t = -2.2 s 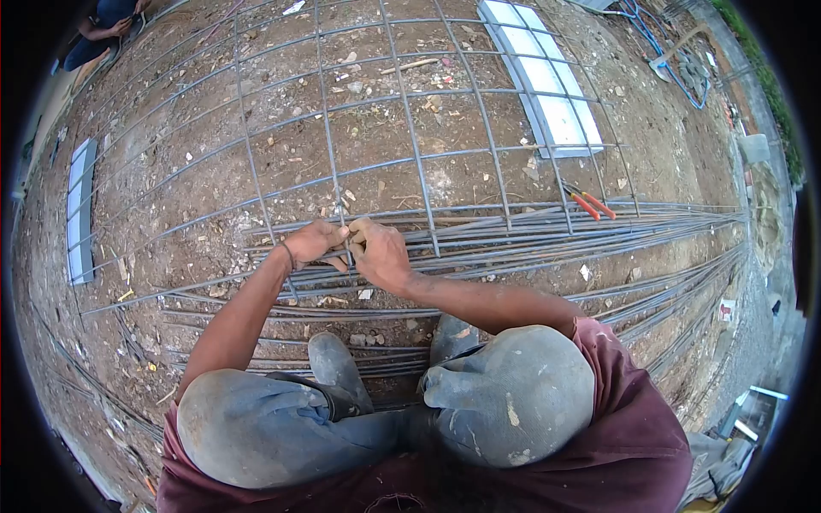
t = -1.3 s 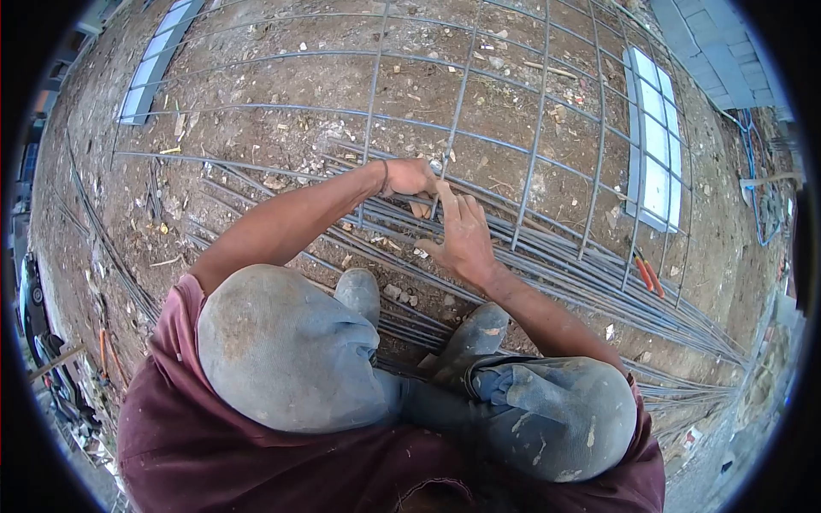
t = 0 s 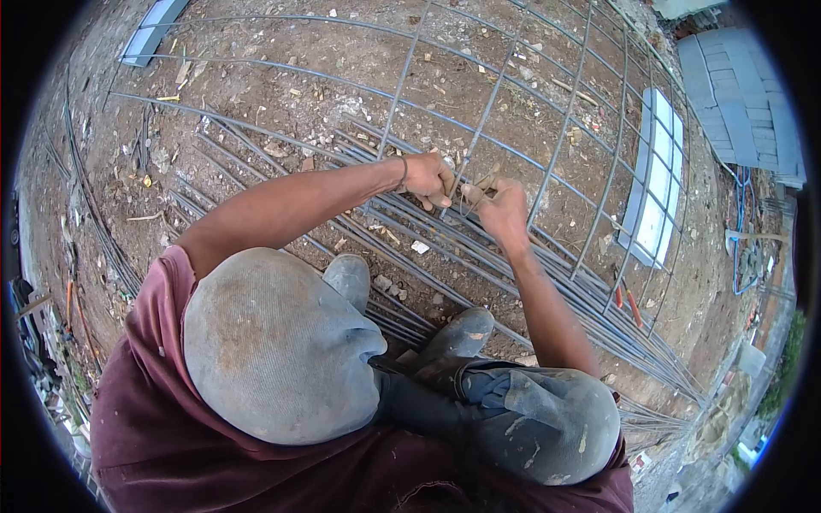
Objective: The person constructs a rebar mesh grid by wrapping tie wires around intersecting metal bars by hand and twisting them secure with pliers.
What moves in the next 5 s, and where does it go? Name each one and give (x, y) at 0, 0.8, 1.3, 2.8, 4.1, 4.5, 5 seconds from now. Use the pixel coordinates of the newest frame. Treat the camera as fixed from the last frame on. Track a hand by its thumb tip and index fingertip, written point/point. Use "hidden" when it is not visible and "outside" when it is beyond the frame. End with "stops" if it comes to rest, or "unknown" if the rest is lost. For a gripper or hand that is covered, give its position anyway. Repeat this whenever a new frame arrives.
orange-handled pliers: (626, 299) (626, 299) (626, 299) (693, 305) (484, 193) (492, 120) (522, 227)
right hand: (465, 185)/(472, 189) (470, 207)/(477, 220) (451, 232)/(447, 238) (678, 314)/(681, 309) (462, 219)/(468, 222) (481, 133)/(484, 141) (549, 240)/(545, 206)

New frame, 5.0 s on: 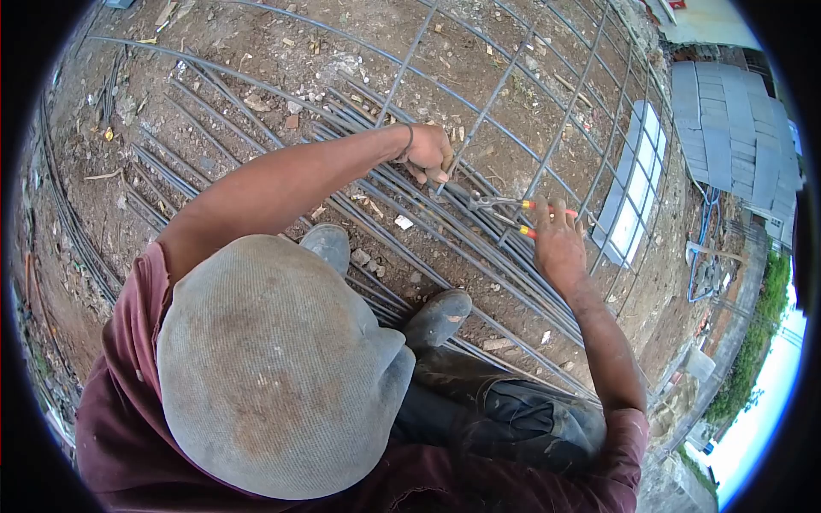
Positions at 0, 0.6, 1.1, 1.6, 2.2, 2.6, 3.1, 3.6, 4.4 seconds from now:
orange-handled pliers: (516, 214) (510, 191) (500, 190) (478, 189) (457, 149) (461, 168) (463, 181) (462, 163) (462, 180)
thin tie wire: (448, 183) (449, 178) (451, 175) (455, 176) (457, 182) (452, 168) (444, 172) (436, 175) (413, 163)
left hand: (442, 178)/(441, 176) (443, 178)/(442, 176) (439, 175)/(440, 174) (462, 161)/(441, 170) (470, 143)/(458, 142) (443, 126)/(437, 125) (394, 175)/(407, 181) (431, 191)/(445, 172) (415, 174)/(416, 170)
right hand: (542, 231)/(542, 197) (534, 200)/(539, 159) (527, 192)/(534, 180) (512, 231)/(532, 228) (511, 168)/(510, 144) (489, 189)/(508, 214) (486, 201)/(507, 223) (495, 189)/(519, 193) (512, 210)/(517, 205)

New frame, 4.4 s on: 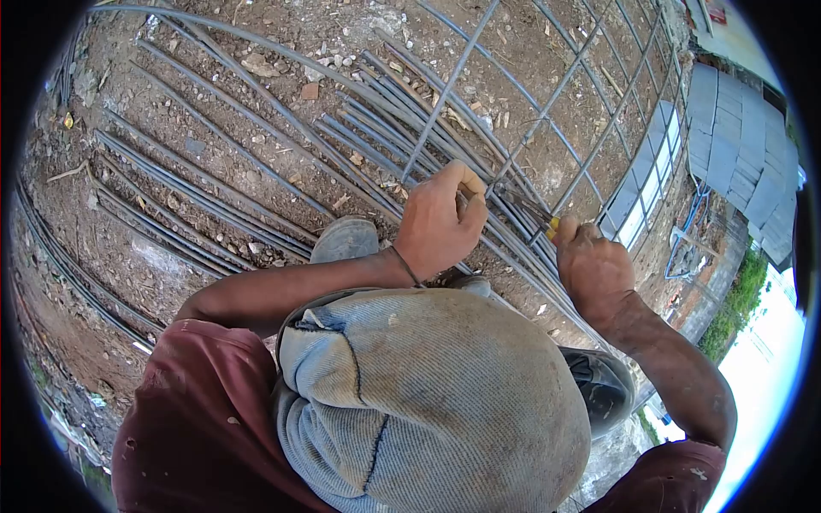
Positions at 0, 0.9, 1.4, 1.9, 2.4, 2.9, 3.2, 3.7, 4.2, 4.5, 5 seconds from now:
orange-handled pliers: (544, 221) (554, 193) (554, 188) (557, 214) (560, 223) (550, 206) (572, 214) (547, 268) (515, 287) (522, 284) (499, 294)
thin tie wire: (493, 189) (513, 178) (495, 179) (503, 182) (496, 189) (496, 201) (497, 219) (581, 278) (640, 278) (708, 265) (685, 232)
left hand: (483, 191)/(479, 181) (534, 120)/(523, 111) (464, 161)/(470, 162) (484, 168)/(497, 160) (452, 194)/(477, 177) (458, 198)/(479, 180) (466, 210)/(480, 190) (556, 269)/(556, 253) (616, 262)/(611, 250) (707, 238)/(686, 235) (686, 193)/(670, 201)
right hand: (571, 241)/(578, 238) (588, 196)/(588, 173) (587, 183)/(592, 182) (568, 241)/(584, 233) (565, 235)/(568, 252) (576, 226)/(581, 207) (578, 230)/(576, 252) (566, 303)/(557, 307) (540, 335)/(554, 293) (540, 315)/(533, 303) (584, 299)/(582, 299)

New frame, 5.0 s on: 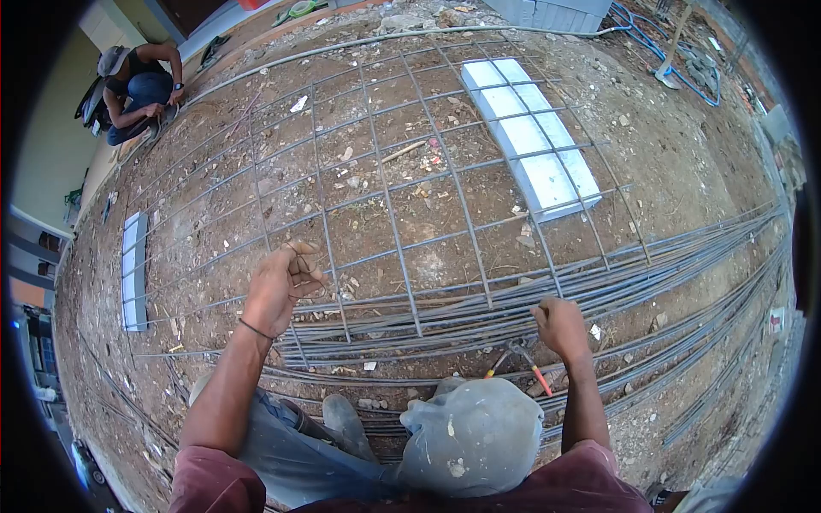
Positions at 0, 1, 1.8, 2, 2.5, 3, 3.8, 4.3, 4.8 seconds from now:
thin tie wire: (304, 263) (372, 248) (307, 254) (289, 239) (276, 245) (312, 268) (317, 294) (326, 296) (322, 271)
left hand: (292, 247)/(315, 251) (349, 239)/(364, 238) (290, 248)/(304, 259) (278, 238)/(293, 246) (251, 237)/(261, 246) (306, 270)/(315, 275) (309, 299)/(315, 290) (318, 302)/(322, 297) (330, 303)/(329, 304)
right hand: (535, 312)/(541, 312) (370, 229)/(362, 236) (335, 205)/(328, 211) (314, 218)/(308, 219) (322, 225)/(317, 234) (313, 244)/(317, 254) (316, 282)/(321, 281) (331, 284)/(333, 286) (306, 237)/(310, 238)

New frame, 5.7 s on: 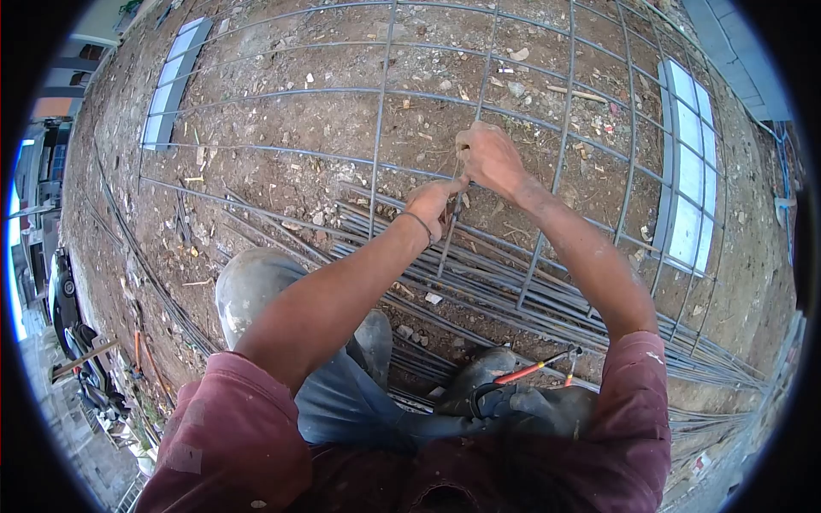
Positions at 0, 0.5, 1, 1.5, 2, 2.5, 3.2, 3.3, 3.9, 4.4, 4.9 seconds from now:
thin tie wire: (459, 177) (470, 185) (461, 194) (464, 188) (463, 185) (462, 181) (462, 180) (463, 179) (476, 169) (499, 173) (499, 163)
left hand: (463, 180)/(460, 185) (465, 182)/(463, 182) (463, 164)/(463, 176) (459, 168)/(460, 178) (460, 170)/(466, 181) (456, 177)/(463, 180) (454, 192)/(458, 191) (454, 182)/(455, 184) (498, 153)/(483, 153) (514, 146)/(507, 147) (519, 175)/(521, 168)
right hand: (462, 150)/(467, 150) (481, 175)/(484, 173) (482, 218)/(478, 208) (467, 198)/(478, 185) (471, 174)/(461, 170) (465, 173)/(461, 173) (476, 170)/(477, 170) (477, 172)/(477, 170) (473, 194)/(471, 185) (461, 203)/(455, 193) (464, 177)/(468, 172)

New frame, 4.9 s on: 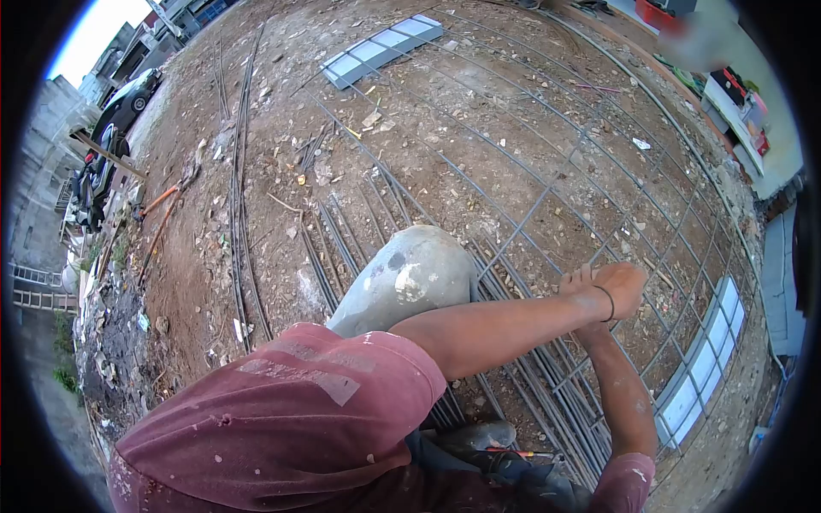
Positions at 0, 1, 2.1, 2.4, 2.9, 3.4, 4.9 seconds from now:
orange-handled pliers: (532, 455) (532, 455) (580, 479) (713, 353) (610, 294) (605, 303) (596, 309)
thin tie wire: (600, 285) (613, 269) (558, 305) (562, 305) (578, 293) stops
left hand: (628, 288)/(628, 286) (634, 236)/(631, 229) (589, 325)/(560, 308) (583, 317)/(579, 318) (601, 332)/(601, 330) (602, 333)/(604, 333) (608, 307)/(596, 329)
right hand: (571, 282)/(575, 280) (607, 272)/(611, 272) (561, 477)/(562, 479) (700, 359)/(709, 343) (623, 303)/(627, 303) (621, 314)/(621, 303) (612, 321)/(624, 324)

